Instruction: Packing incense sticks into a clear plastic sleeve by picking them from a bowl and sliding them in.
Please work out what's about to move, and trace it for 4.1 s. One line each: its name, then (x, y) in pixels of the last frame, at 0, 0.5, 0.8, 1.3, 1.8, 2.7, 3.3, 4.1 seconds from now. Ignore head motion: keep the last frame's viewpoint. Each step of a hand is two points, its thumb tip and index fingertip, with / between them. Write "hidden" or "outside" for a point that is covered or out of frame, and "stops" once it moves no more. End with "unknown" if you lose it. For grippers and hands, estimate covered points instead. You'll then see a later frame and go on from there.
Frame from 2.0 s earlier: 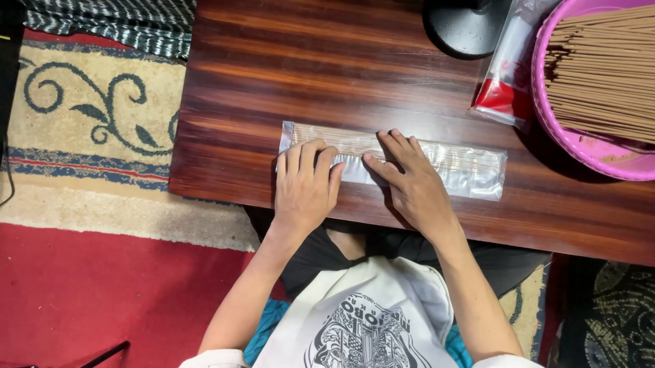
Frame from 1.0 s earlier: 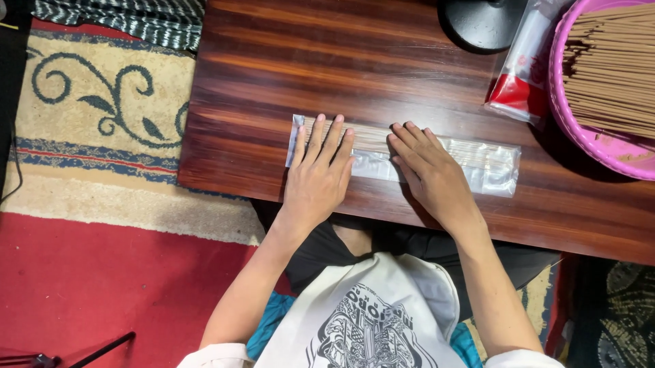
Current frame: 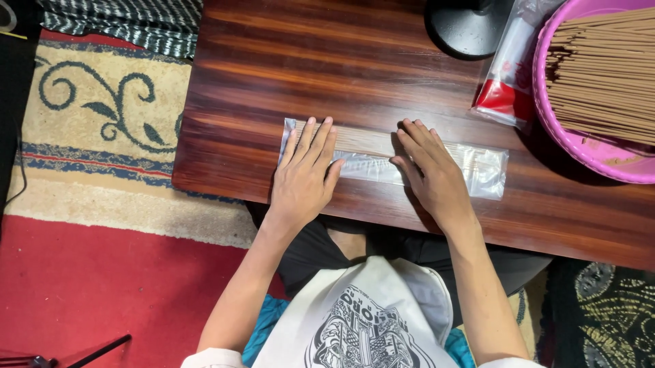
left hand: (343, 159)/(335, 127) (342, 162)/(334, 129) (376, 151)/(367, 110) (345, 150)/(332, 94) (284, 138)/(250, 78) (383, 167)/(390, 143) stops
right hand: (389, 156)/(395, 128) (391, 156)/(400, 124) (393, 158)/(401, 126) (391, 159)/(399, 125) (389, 158)/(398, 125) (391, 162)/(413, 116) (429, 164)/(459, 118) (456, 162)/(475, 132)

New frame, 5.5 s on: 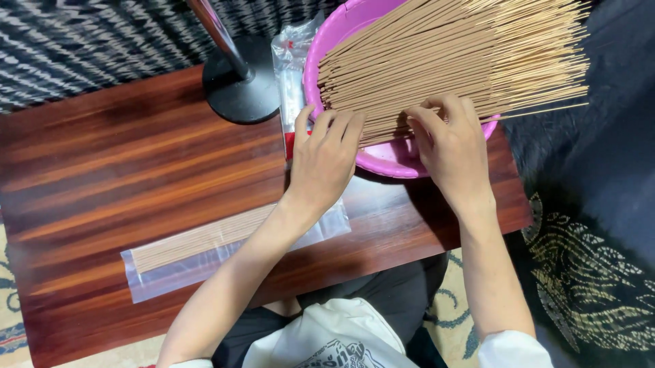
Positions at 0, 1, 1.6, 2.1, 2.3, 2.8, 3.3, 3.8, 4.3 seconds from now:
brown incense stick: hidden (469, 128) (429, 209) (443, 203) (442, 201) (415, 203) (388, 203) (382, 202) (362, 211)
left hand: (357, 126)/(362, 115) (345, 138)/(352, 124) (312, 225)/(299, 196) (341, 220)/(323, 181) (343, 219)/(325, 182) (346, 226)/(331, 189) (347, 278)/(339, 247) (350, 274)/(340, 237) (349, 272)/(339, 234)
right hand: (412, 120)/(411, 112) (400, 129)/(403, 122) (369, 203)/(367, 204) (386, 193)/(384, 196) (381, 195)/(380, 197) (359, 208)/(358, 207) (343, 214)/(339, 212) (361, 207)/(357, 205) (348, 215)/(345, 212)

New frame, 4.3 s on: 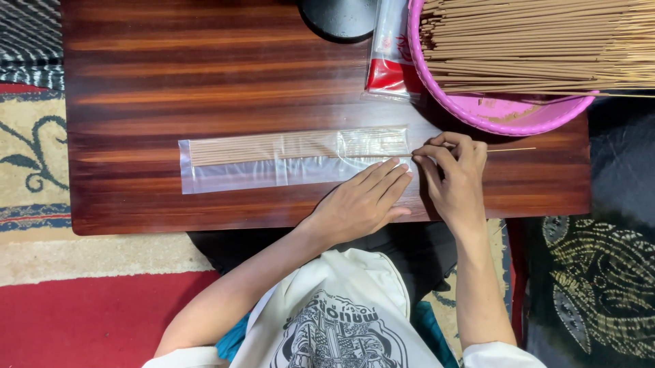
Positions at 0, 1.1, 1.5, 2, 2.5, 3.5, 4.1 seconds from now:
brown incense stick: (434, 154) (367, 157) (333, 159) (318, 159) hidden hidden hidden
left hand: (412, 209)/(412, 169) (410, 208)/(409, 167) (411, 207)/(410, 166) (409, 206)/(409, 165) (403, 204)/(408, 169) (244, 181)/(233, 178) (248, 180)/(233, 171)
right hand: (417, 157)/(416, 152) (433, 152)/(433, 150) (434, 153)/(437, 151) (432, 152)/(427, 140) (422, 151)/(418, 134) (274, 169)/(252, 145) (278, 167)/(272, 133)

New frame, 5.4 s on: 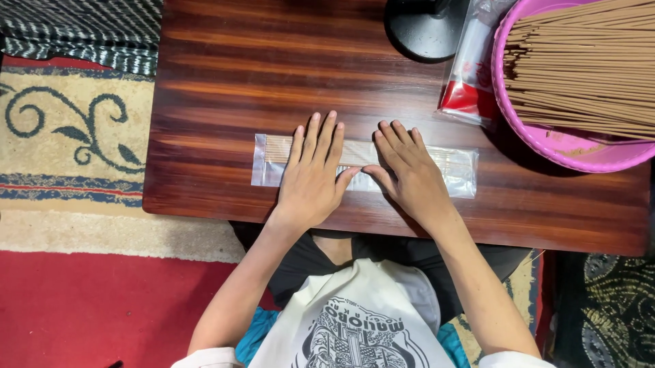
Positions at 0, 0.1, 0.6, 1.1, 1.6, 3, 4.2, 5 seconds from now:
left hand: (358, 169)/(342, 125) (358, 170)/(342, 125) (357, 169)/(356, 131) (357, 169)/(358, 134) (359, 168)/(347, 128) (393, 171)/(386, 127) (398, 172)/(390, 124) (560, 110)/(563, 102)
right hand: (364, 167)/(376, 127) (365, 167)/(377, 128) (375, 167)/(387, 124) (392, 172)/(410, 128) (393, 169)/(404, 136) (398, 177)/(412, 130) (446, 171)/(463, 134) (609, 123)/(626, 109)

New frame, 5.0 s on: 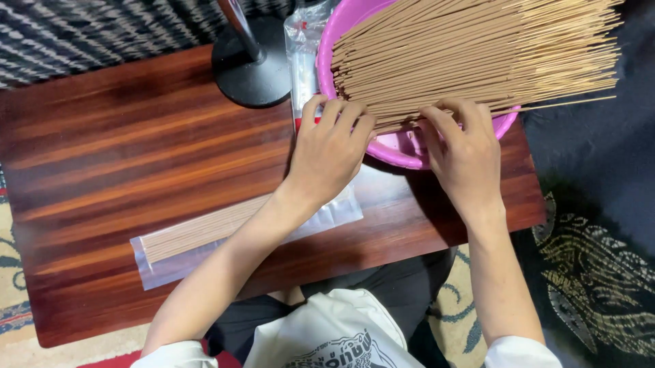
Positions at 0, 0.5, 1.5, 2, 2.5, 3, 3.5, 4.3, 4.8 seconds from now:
brown incense stick: hidden hidden (440, 198) (451, 195) (397, 196) (380, 202) (353, 203) (301, 214) (277, 221)
left hand: (373, 125)/(367, 119) (363, 112)/(380, 99) (324, 207)/(313, 179) (337, 208)/(325, 179) (346, 245)/(349, 235) (345, 247)/(345, 233) (347, 251)/(344, 236) (346, 254)/(343, 226) (348, 251)/(345, 222)
right hand: (423, 122)/(423, 108) (425, 113)/(424, 108) (391, 188)/(383, 190) (399, 186)/(393, 187) (361, 205)/(355, 203) (359, 205)/(355, 201) (353, 202)/(352, 200) (369, 199)/(365, 200) (374, 202)/(353, 190)

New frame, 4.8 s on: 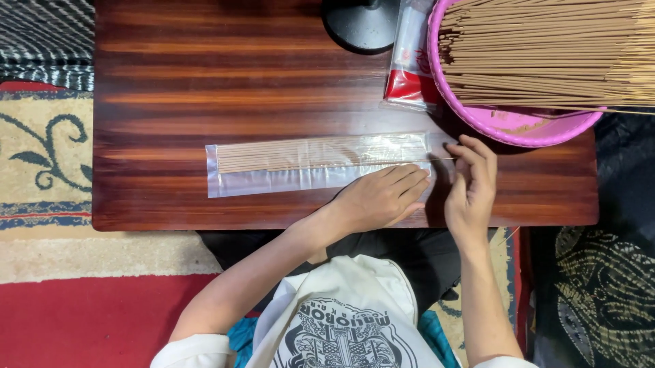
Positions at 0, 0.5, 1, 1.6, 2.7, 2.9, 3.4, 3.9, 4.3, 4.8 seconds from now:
brown incense stick: (357, 164) (329, 163) hidden hidden hidden hidden hidden hidden hidden hidden
left hand: (426, 204)/(429, 176) (383, 190)/(388, 178) (373, 182)/(370, 179) (301, 170)/(297, 166) (322, 157)/(308, 133) (317, 159)/(301, 122) (320, 164)/(295, 117) (319, 166)/(290, 117) stops
right hand: (461, 165)/(448, 147) (438, 159)/(428, 144) (422, 162)/(415, 151) (316, 166)/(313, 136) (324, 161)/(316, 137) (325, 162)/(317, 138) (326, 163)/(327, 129) (339, 165)/(334, 129) (345, 166)/(343, 128) (352, 166)/(352, 126)

